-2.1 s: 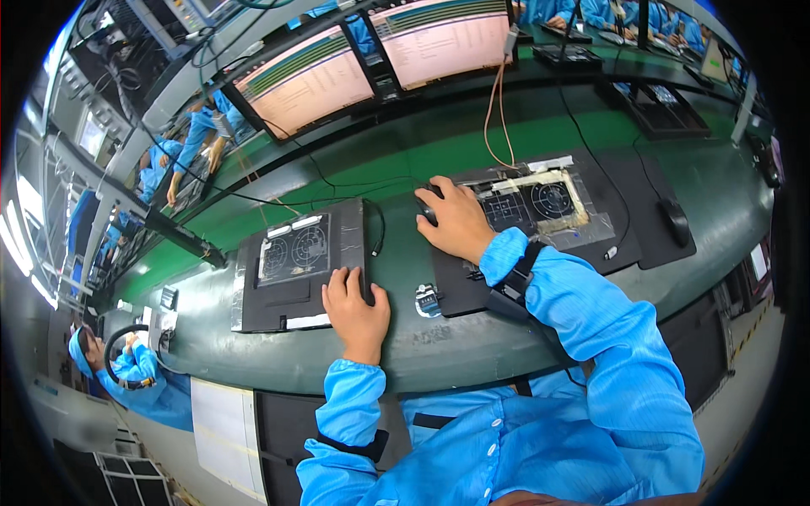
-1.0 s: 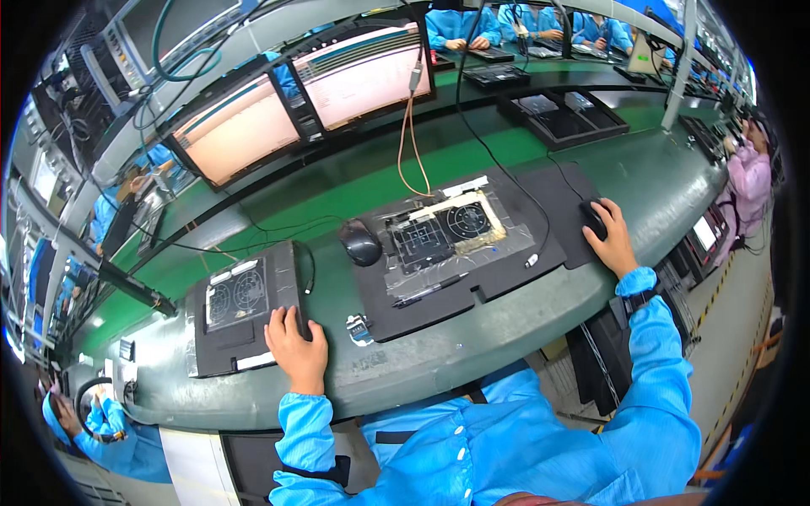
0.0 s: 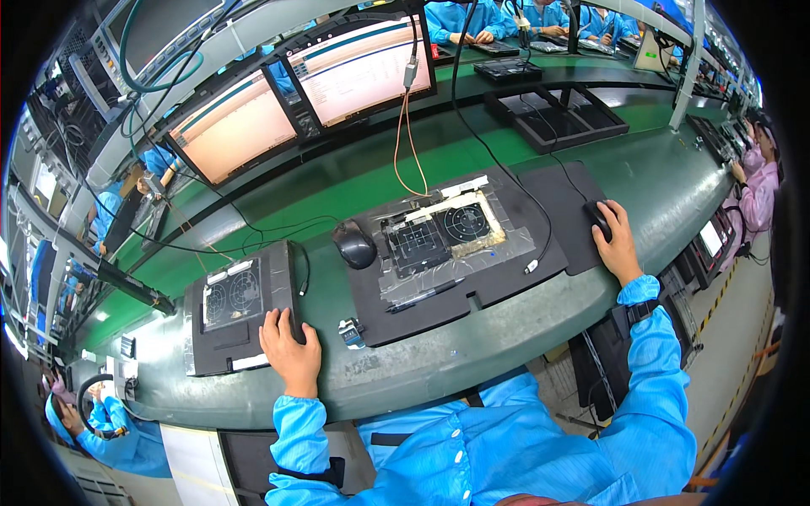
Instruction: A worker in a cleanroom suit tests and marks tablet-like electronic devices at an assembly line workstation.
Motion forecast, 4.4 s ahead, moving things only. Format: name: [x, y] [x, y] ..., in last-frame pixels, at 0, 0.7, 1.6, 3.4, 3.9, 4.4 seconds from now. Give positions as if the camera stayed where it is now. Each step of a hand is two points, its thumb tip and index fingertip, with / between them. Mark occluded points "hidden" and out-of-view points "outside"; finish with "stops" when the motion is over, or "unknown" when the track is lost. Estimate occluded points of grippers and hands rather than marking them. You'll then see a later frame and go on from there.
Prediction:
black two-compartment foam tray: [556, 115] [550, 108] [639, 147] hidden hidden hidden
right hand: [597, 226]/[598, 205] [546, 155]/[543, 139] [637, 204]/[648, 202] unknown

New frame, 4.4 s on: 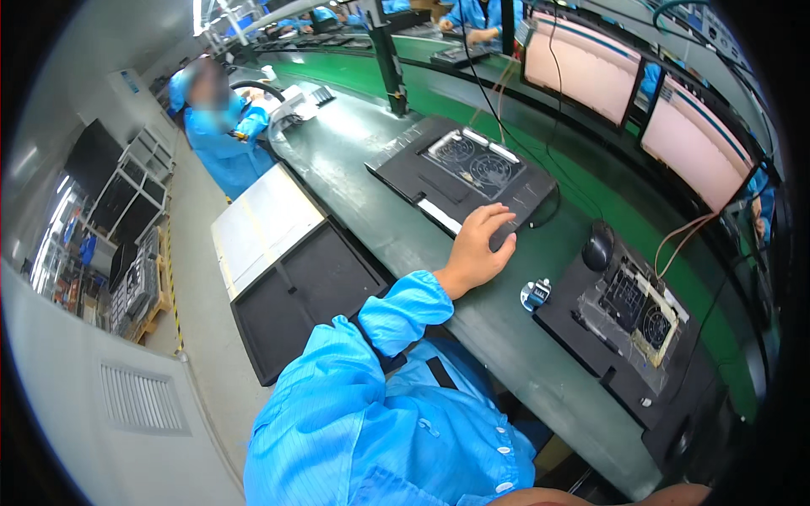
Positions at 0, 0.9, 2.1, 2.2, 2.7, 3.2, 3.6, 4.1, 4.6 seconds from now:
black tablet: hidden [405, 232] [406, 279] [409, 282] [415, 290] [421, 299] [426, 238] [476, 176] [477, 172]
black cable with black plug: [535, 224] [544, 221] [473, 241] [470, 244] [468, 260] [489, 276] [527, 211] stops
left hand: [513, 240]/[514, 217] [381, 264]/[395, 243] [352, 302]/[363, 288] [353, 307]/[364, 294] [355, 314]/[365, 300] [367, 325]/[379, 312] [381, 216]/[390, 193] [436, 206]/[433, 155] [434, 191]/[430, 155]

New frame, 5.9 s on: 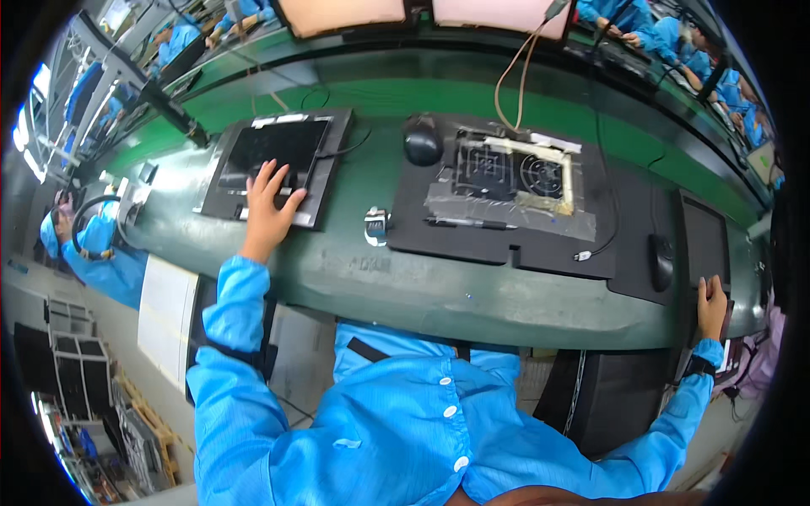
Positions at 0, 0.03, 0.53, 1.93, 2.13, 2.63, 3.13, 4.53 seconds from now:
black tablet: hidden hidden [692, 334] [307, 231] [311, 236] [373, 200] [541, 178] [524, 185]
black pen: [471, 224] [471, 224] [471, 224] [471, 224] [471, 224] hidden hidden [481, 276]
black cable with white plug: [583, 256] [583, 256] [583, 256] [398, 256] [403, 264] [602, 199] stops
left hand: [297, 192]/[285, 165] [297, 191]/[282, 164] [527, 411]/[567, 295] [277, 286]/[286, 269] [283, 289]/[291, 273] [356, 262]/[384, 246] [476, 255]/[469, 231] [460, 267]/[457, 256]

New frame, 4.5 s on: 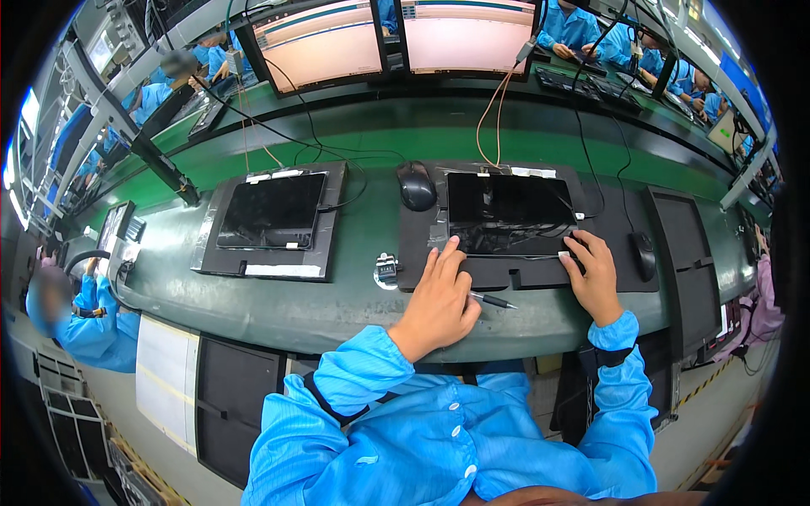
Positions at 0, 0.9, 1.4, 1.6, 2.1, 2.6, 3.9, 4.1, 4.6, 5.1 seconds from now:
black pen: [491, 300] [491, 285] [495, 312] [501, 310] [498, 318] [498, 324] [503, 307] stops
left hand: [467, 296]/[463, 287] [482, 297]/[469, 292] [494, 352]/[495, 317] [497, 345]/[488, 323] [501, 346]/[477, 329] [495, 361]/[484, 339] [485, 358]/[479, 339] stops
right hand: [564, 259]/[568, 240] [552, 302]/[563, 271] [500, 317]/[495, 302] [502, 315]/[504, 300] [499, 302]/[507, 278] [479, 308]/[490, 295] stops

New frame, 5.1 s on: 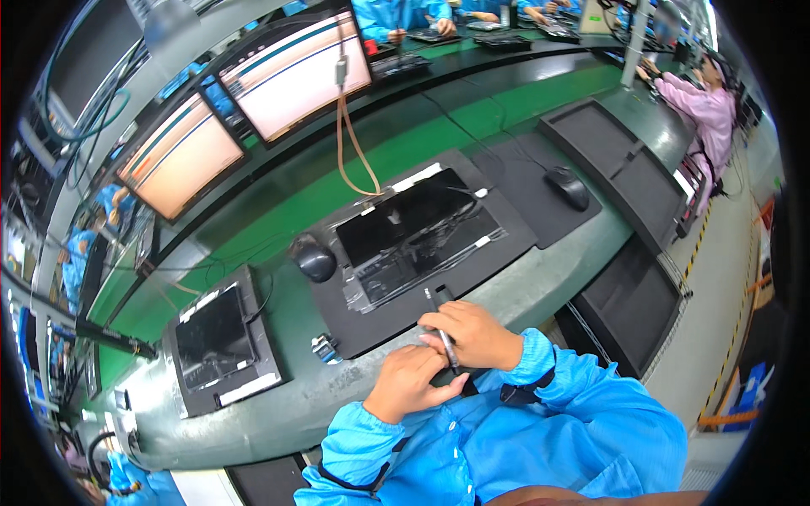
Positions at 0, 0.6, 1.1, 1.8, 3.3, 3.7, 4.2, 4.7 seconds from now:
black pen: [443, 333] [455, 329] [456, 333] [433, 323] hidden hidden hidden [405, 341]
left hand: [461, 379]/[445, 365] [472, 371]/[450, 360] [468, 372]/[449, 359] [435, 341]/[416, 302] [439, 337]/[422, 306] [444, 339]/[424, 300] [443, 342]/[424, 302] [394, 373]/[373, 342]
right hand: [425, 339]/[426, 324] [434, 332]/[431, 314] [435, 332]/[429, 309] [447, 322]/[436, 312] [441, 326]/[435, 323] [442, 327]/[434, 322] [441, 328]/[433, 325] [424, 336]/[419, 323]

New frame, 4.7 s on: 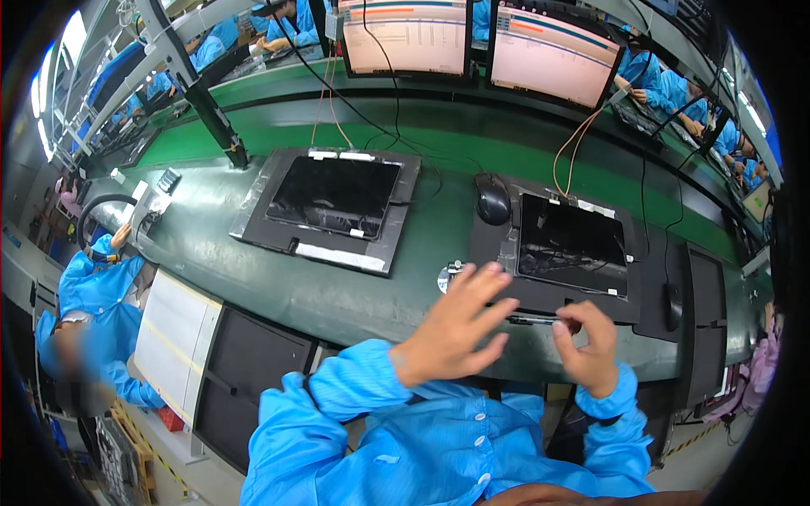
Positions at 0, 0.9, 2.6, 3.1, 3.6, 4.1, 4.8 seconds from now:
black tablet: [333, 196] [342, 192] [271, 356] stops
black pen: [537, 319] hidden [530, 315] [309, 372] [284, 370] [433, 344] [502, 284]
black cable with black plug: [399, 204] [398, 188] hidden hidden hidden [416, 203] [416, 203]
left hand: [497, 338]/[514, 301] [342, 227]/[348, 186] [252, 369]/[234, 360] [254, 374]/[250, 365] unknown
right hand: [553, 325]/[560, 313] [398, 198]/[402, 183] [544, 327]/[538, 314] [291, 380]/[284, 373] [270, 377]/[269, 373] [402, 358]/[395, 335] [483, 296]/[493, 267]

